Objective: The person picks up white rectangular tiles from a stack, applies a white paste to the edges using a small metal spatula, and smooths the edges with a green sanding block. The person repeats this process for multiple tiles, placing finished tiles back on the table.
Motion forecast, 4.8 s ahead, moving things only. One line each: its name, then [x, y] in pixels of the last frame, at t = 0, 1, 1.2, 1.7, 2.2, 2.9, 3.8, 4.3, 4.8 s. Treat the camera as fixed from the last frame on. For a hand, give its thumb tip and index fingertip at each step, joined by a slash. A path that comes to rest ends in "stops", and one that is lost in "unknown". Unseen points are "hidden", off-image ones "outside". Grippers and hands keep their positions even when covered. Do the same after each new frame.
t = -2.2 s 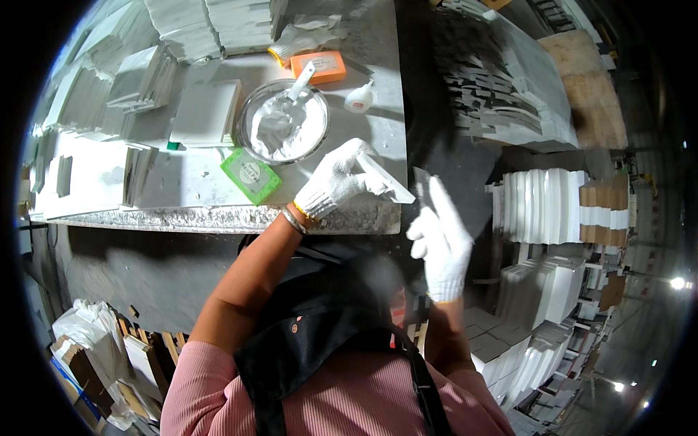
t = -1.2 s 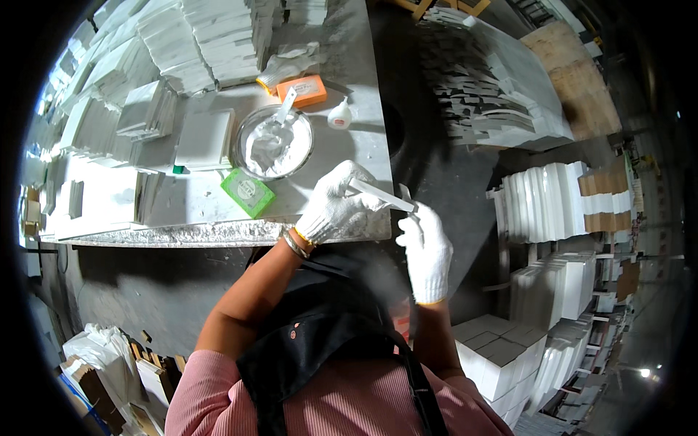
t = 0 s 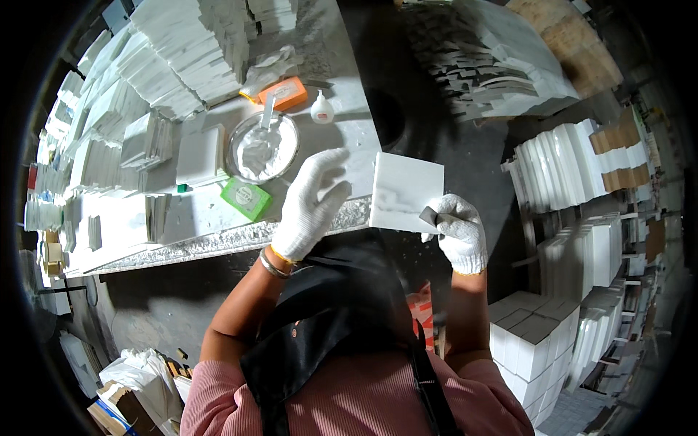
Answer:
white marble tile with grey veins: [407, 193] [367, 192] [376, 199] [347, 202] [343, 197] [345, 188] [375, 172] stops
small metal spatula: [430, 217] [403, 263] [370, 267] [390, 163] [350, 157] [292, 150] stops
green sanding block: [245, 197] [245, 197] [245, 197] [245, 197] [245, 197] [239, 218] [441, 185] [410, 179] [412, 170]
left hand: [351, 189]/[352, 157] [345, 183]/[355, 174] [351, 188]/[363, 181] [338, 197]/[348, 188] [341, 191]/[344, 178] [331, 196]/[332, 180] [367, 175]/[349, 142] [369, 203]/[369, 154] [372, 204]/[370, 157]
right hand: [437, 222]/[435, 216] [416, 256]/[410, 253] [386, 262]/[378, 256] [406, 168]/[400, 156] [281, 153]/[285, 137] [250, 216]/[253, 207] [448, 183]/[446, 168] [408, 176]/[417, 154] [408, 172]/[417, 153]

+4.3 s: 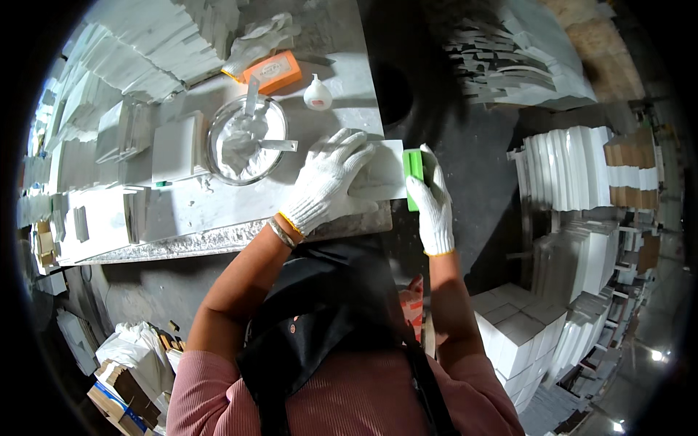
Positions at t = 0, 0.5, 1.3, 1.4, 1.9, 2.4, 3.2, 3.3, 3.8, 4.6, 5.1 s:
white marble tile with grey veins: [374, 170] [379, 171] [377, 170] [377, 172] [373, 170] [374, 171] [375, 186] stops
green sanding block: [414, 179] [417, 167] [414, 171] [414, 191] [411, 176] [440, 208] [435, 170] [432, 181] [419, 177] [417, 178] [428, 185]
left hand: [366, 203]/[370, 147] [369, 205]/[371, 151] [368, 203]/[370, 149] [368, 204]/[370, 151] [368, 203]/[369, 148] [333, 256]/[329, 239] [372, 219]/[370, 158] [374, 219]/[371, 157] [380, 220]/[375, 159] [377, 220]/[374, 158] [376, 216]/[375, 158]
right hand: [413, 177]/[425, 149] [412, 171]/[425, 147] [410, 175]/[423, 147] [410, 190]/[426, 157] [401, 182]/[420, 151] [447, 206]/[444, 188] [444, 169]/[430, 154] [436, 178]/[433, 158] [412, 175]/[430, 157] [414, 175]/[428, 159] [425, 180]/[435, 162]

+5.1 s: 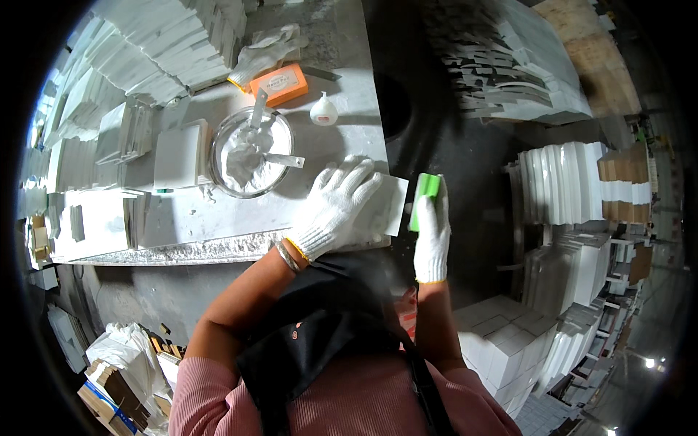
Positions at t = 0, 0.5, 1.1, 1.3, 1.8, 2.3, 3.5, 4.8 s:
green sanding block: [425, 202] [439, 195] [433, 209] [432, 219] [417, 205] [413, 217] [413, 213] [412, 183]
left hand: [374, 231]/[376, 174] [344, 229]/[349, 190] [353, 236]/[360, 187] [369, 220]/[381, 170] stops
right hand: [423, 197]/[433, 179] [447, 193]/[449, 174] [442, 208]/[435, 190] [440, 219]/[436, 199] [410, 206]/[424, 180] [407, 215]/[425, 188] [407, 213]/[426, 185] [402, 187]/[425, 162]

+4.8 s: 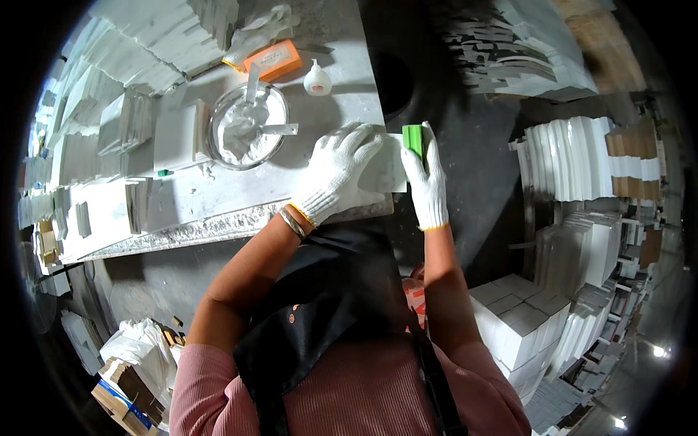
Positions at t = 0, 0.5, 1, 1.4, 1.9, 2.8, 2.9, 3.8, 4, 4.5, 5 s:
white marble tile with grey veins: [378, 163] [370, 168] [378, 174] [378, 171] [379, 171] [377, 163] [377, 163] [374, 162] [373, 154] [369, 176] [372, 177]
green sanding block: [413, 152] [428, 168] [422, 151] [421, 152] [417, 158] [417, 164] [419, 183] [411, 171] [424, 157] [423, 160] [414, 164]
left hand: [376, 192]/[377, 138] [362, 200]/[355, 143] [383, 207]/[379, 137] [380, 204]/[379, 136] [378, 201]/[378, 134] [378, 191]/[369, 133] [375, 189]/[368, 134] [377, 189]/[367, 132] [381, 182]/[361, 124] [359, 197]/[363, 139] [359, 183]/[368, 136]
right hand: [404, 156]/[426, 131] [436, 166]/[422, 153] [417, 150]/[437, 137] [414, 151]/[434, 138] [408, 157]/[433, 139] [416, 164]/[421, 143] [414, 177]/[423, 152] [405, 172]/[422, 145] [422, 156]/[424, 140] [428, 158]/[424, 143] [411, 157]/[428, 141]

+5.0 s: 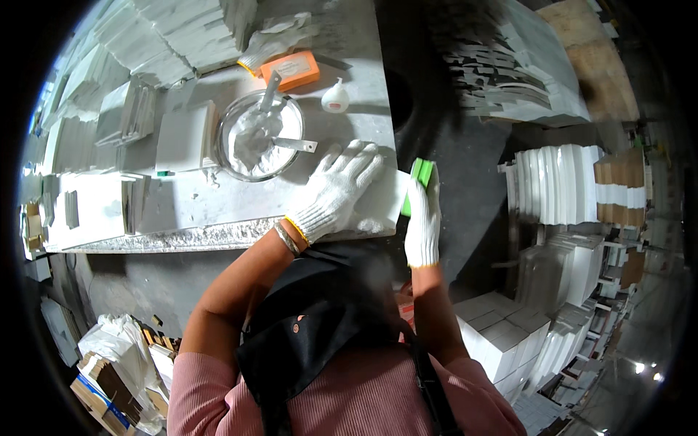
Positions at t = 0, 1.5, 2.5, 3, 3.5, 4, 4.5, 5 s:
white marble tile with grey veins: [377, 196] [354, 220] [404, 236] [452, 239] [436, 248] [419, 246] [414, 236] [389, 235]
green sanding block: [418, 186] [414, 161] [357, 168] stops
left hand: [363, 201]/[378, 157] [350, 245]/[352, 177] [383, 254]/[407, 196] [370, 224]/[373, 177] [410, 257]/[419, 232] [395, 249]/[402, 231] [356, 239]/[365, 196] [306, 195]/[315, 173]
right hand: [417, 181]/[432, 165] [412, 156]/[422, 137] [414, 223]/[405, 206] [461, 235]/[458, 223] [455, 231]/[465, 206] [470, 198]/[477, 184] [445, 215]/[435, 203] [433, 221]/[427, 201]

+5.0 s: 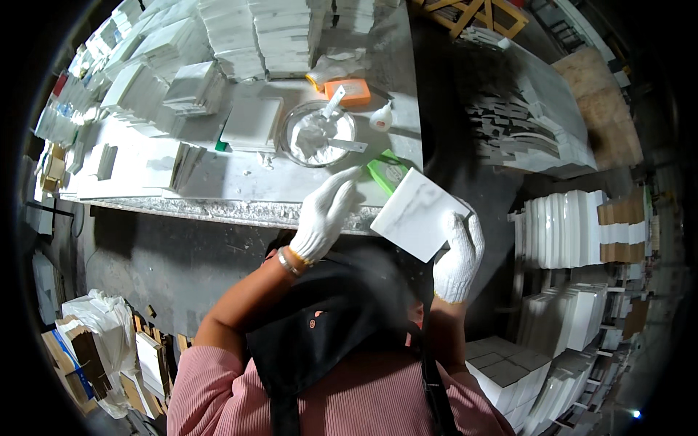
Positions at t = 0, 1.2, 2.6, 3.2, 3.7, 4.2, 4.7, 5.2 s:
white marble tile with grey veins: [420, 215] [151, 170] [154, 163] stops
plain white tile: [252, 121] [252, 121] [281, 170] [365, 216] [356, 227] [347, 232] [341, 220] [350, 222]
left hand: [352, 184]/[359, 172] [150, 175]/[161, 188] [301, 209]/[247, 155] [305, 224]/[306, 203] [297, 205]/[331, 214] [324, 218]/[337, 214] [318, 212]/[332, 209] [329, 220]/[338, 207]
right hand: [452, 217]/[448, 203] [397, 221]/[390, 212] [364, 218]/[357, 203] [385, 228]/[390, 200] [385, 231]/[385, 208] [380, 224]/[373, 217] [366, 264]/[391, 224] [378, 243]/[417, 205]

